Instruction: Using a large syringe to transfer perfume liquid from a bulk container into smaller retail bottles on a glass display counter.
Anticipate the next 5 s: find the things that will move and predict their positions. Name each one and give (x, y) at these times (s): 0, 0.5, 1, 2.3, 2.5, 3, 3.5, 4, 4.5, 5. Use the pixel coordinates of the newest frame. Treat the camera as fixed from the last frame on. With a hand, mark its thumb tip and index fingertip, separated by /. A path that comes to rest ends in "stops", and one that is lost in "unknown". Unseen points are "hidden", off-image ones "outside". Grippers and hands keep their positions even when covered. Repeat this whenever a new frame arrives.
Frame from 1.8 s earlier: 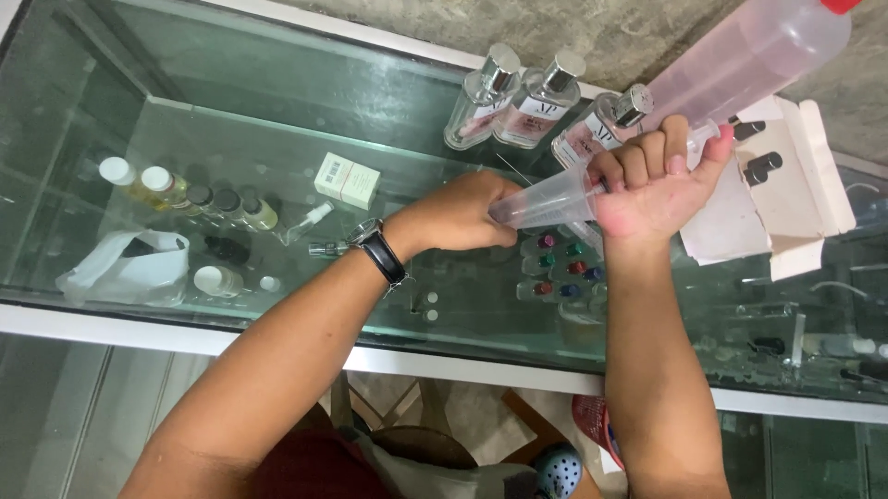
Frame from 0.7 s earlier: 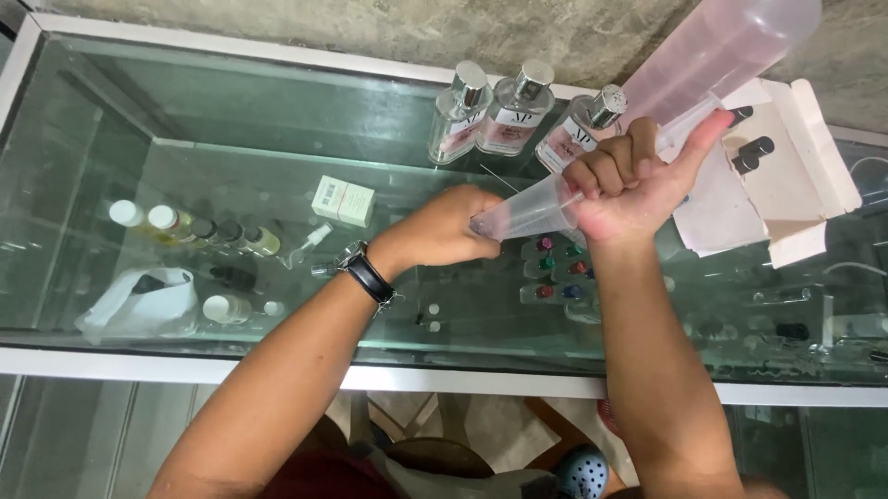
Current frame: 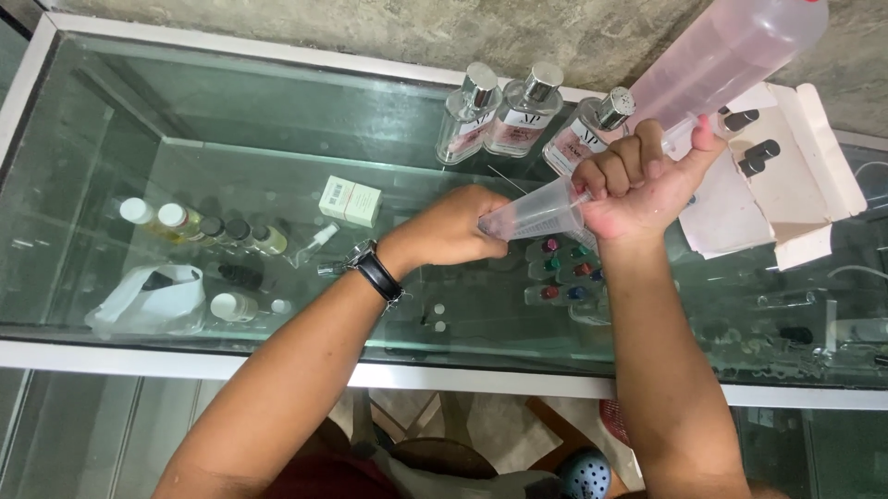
left hand: (502, 250)/(489, 243) (504, 245)/(504, 242) (505, 247)/(504, 243) (500, 253)/(490, 243) (505, 253)/(489, 243) (504, 254)/(491, 243) (508, 247)/(504, 242) (508, 250)/(504, 245) (507, 250)/(507, 246) (502, 256)/(483, 242)
right hand: (703, 125)/(654, 175) (700, 125)/(652, 166) (690, 133)/(652, 166) (735, 140)/(649, 182) (732, 135)/(648, 191) (700, 129)/(654, 176) (698, 131)/(659, 163) (692, 128)/(654, 162) (707, 129)/(651, 178) (728, 138)/(650, 190)

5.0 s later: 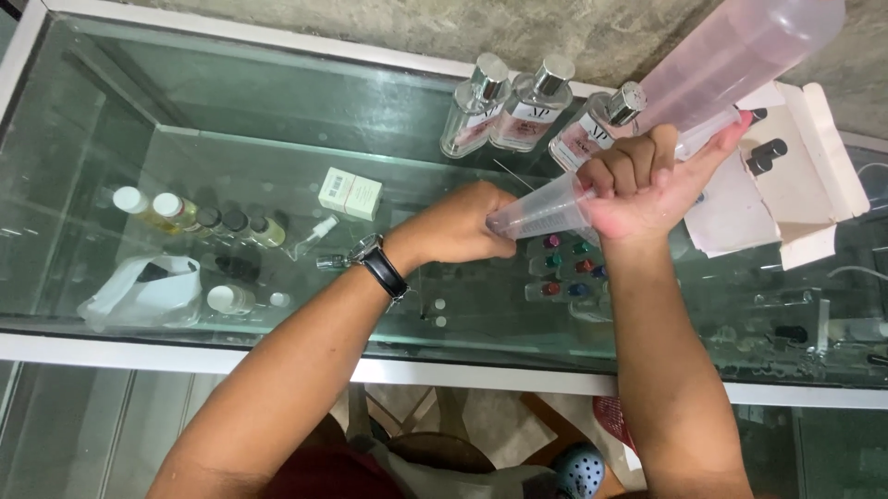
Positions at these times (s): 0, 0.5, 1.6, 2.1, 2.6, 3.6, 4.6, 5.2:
left hand: (508, 251)/(489, 237) (511, 243)/(502, 243) (510, 244)/(507, 242) (504, 250)/(489, 233) (506, 251)/(488, 235) (511, 243)/(499, 243) (506, 253)/(490, 237) (506, 253)/(489, 238)
right hand: (742, 135)/(662, 187) (706, 126)/(665, 167) (699, 127)/(655, 165) (724, 123)/(654, 171) (721, 126)/(656, 176) (696, 128)/(660, 158) (722, 126)/(652, 185) (731, 128)/(657, 185)

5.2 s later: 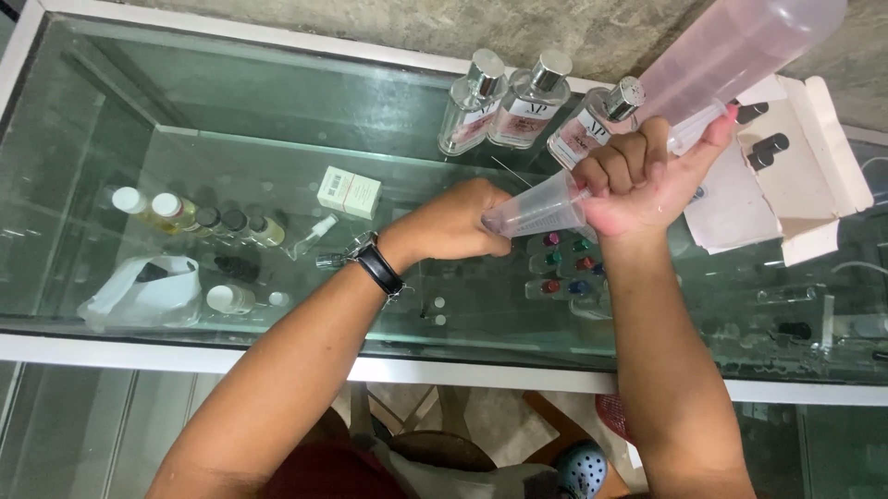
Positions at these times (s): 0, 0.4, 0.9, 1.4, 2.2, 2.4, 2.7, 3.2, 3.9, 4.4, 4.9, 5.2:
clear plastic measuring cup: (531, 211) (531, 210) (531, 209) (532, 210) (532, 210) (533, 210) (536, 189) (538, 196) (531, 172) (510, 162) (517, 180) (529, 185)
large syringe with tube: (635, 158) (635, 155) (630, 151) (632, 152) (638, 157) (640, 156) (655, 132) (798, 254) (665, 306) (645, 294) (651, 289) (673, 305)
left hand: (505, 250)/(487, 235) (507, 244)/(497, 243) (508, 241)/(497, 241) (506, 250)/(486, 233) (505, 249)/(486, 236) (513, 244)/(493, 247) (520, 227)/(497, 227) (531, 227)/(513, 203) (506, 180)/(438, 173) (532, 180)/(485, 149) (539, 211)/(501, 180) (569, 286)/(530, 246)
right hand: (731, 121)/(655, 181) (708, 123)/(663, 168) (695, 123)/(657, 157) (697, 115)/(649, 162) (735, 125)/(657, 182) (720, 124)/(655, 172) (728, 97)/(656, 144) (774, 245)/(742, 219) (644, 319)/(666, 311) (624, 300)/(644, 292) (631, 298)/(652, 292) (653, 314)/(663, 311)

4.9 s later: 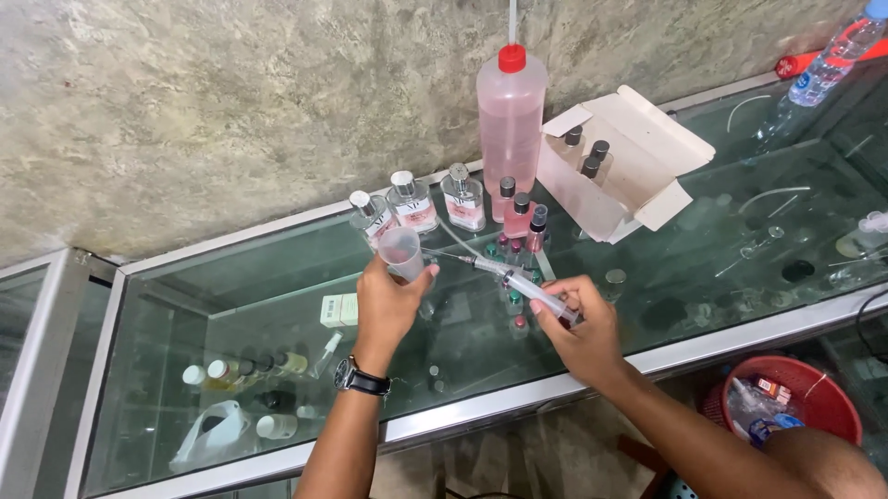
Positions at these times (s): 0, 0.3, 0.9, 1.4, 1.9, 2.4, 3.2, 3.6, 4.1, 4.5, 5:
large syringe with tube: (538, 295) (543, 302) (505, 345) (517, 349) (512, 326) (536, 338) (534, 329) (543, 329) (558, 325) stops
silver spray cap: (459, 176) (459, 176) (459, 176) (459, 176) (459, 176) (459, 176) (459, 176) (459, 176) (459, 176) (471, 171) (493, 182)
left hand: (435, 272)/(404, 262) (448, 318)/(423, 300) (474, 277)/(491, 294) (491, 271)/(504, 291) (491, 257)/(495, 264) (536, 299)/(558, 298) (338, 249)/(340, 219) (383, 244)/(366, 234) (355, 249)/(351, 248) (344, 252)/(351, 269) (387, 292)/(361, 270)
right hand: (536, 308)/(547, 297) (539, 314)/(549, 308) (522, 377)/(510, 388) (534, 387)/(529, 397) (542, 369)/(521, 375) (535, 352)/(540, 360) (539, 340)/(549, 334) (546, 338)/(550, 314) (482, 228)/(486, 184) (469, 203)/(479, 179) (482, 212)/(500, 188)

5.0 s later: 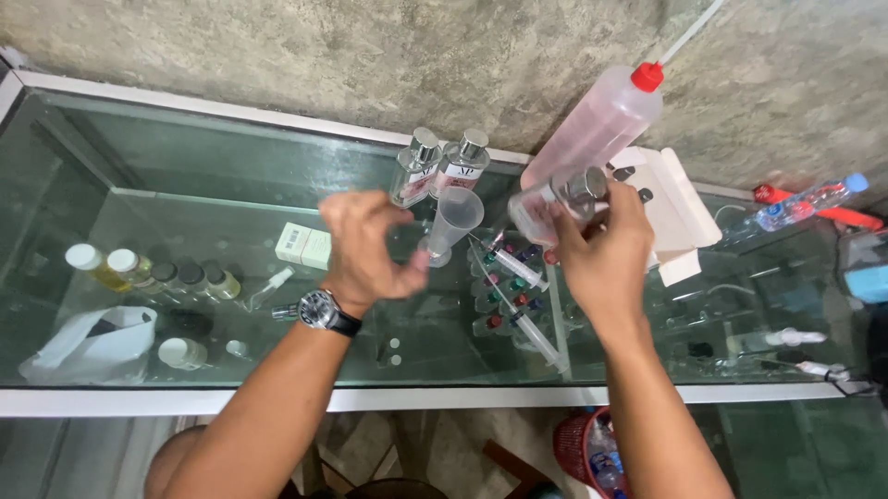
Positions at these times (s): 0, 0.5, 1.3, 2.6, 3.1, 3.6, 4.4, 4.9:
large syringe with tube: (537, 338) (537, 338) (537, 338) (537, 338) (537, 338) (537, 338) (680, 342) (668, 346)
glass perfume bottle with pink label: (547, 208) (504, 285) (489, 289) (482, 279) stops
silver spray cap: (587, 184) (535, 254) (523, 277) (643, 243) (545, 265) stops
left hand: (431, 252)/(407, 217) (518, 330)/(501, 238) (489, 323)/(489, 251) (480, 313)/(479, 248) stops
right hand: (561, 209)/(591, 193) (521, 285)/(538, 250) (523, 293)/(502, 271) (631, 249)/(643, 224) (539, 273)/(549, 257) (536, 286)/(555, 262) (700, 349)/(696, 337) (686, 353)/(687, 337)

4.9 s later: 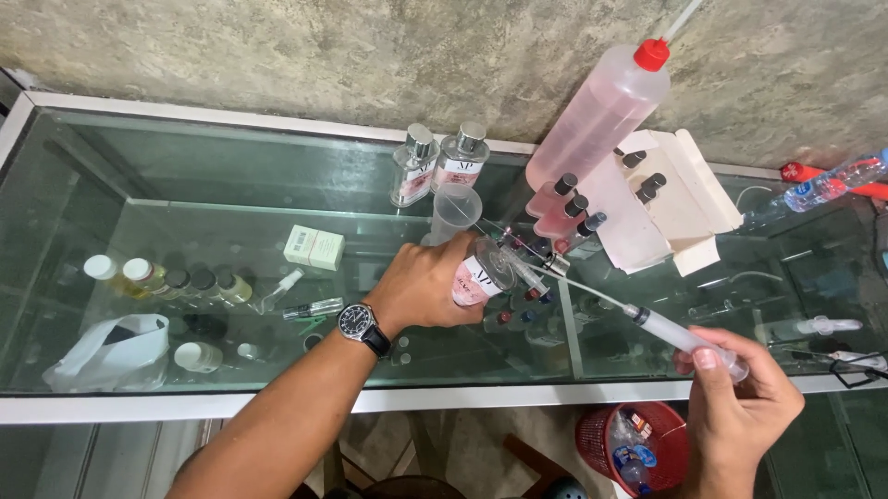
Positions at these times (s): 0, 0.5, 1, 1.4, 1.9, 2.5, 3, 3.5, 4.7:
large syringe with tube: (683, 340) (639, 253) (560, 206) (568, 213) (570, 218) (572, 221) (569, 218) (576, 212) (571, 205)
right hand: (699, 348)/(701, 331) (671, 261)/(650, 237) (613, 177)/(587, 212) (613, 189)/(588, 222) (619, 193)/(587, 230) (631, 195)/(589, 240) (635, 187)/(591, 228) (616, 187)/(594, 223) (628, 180)/(593, 205)

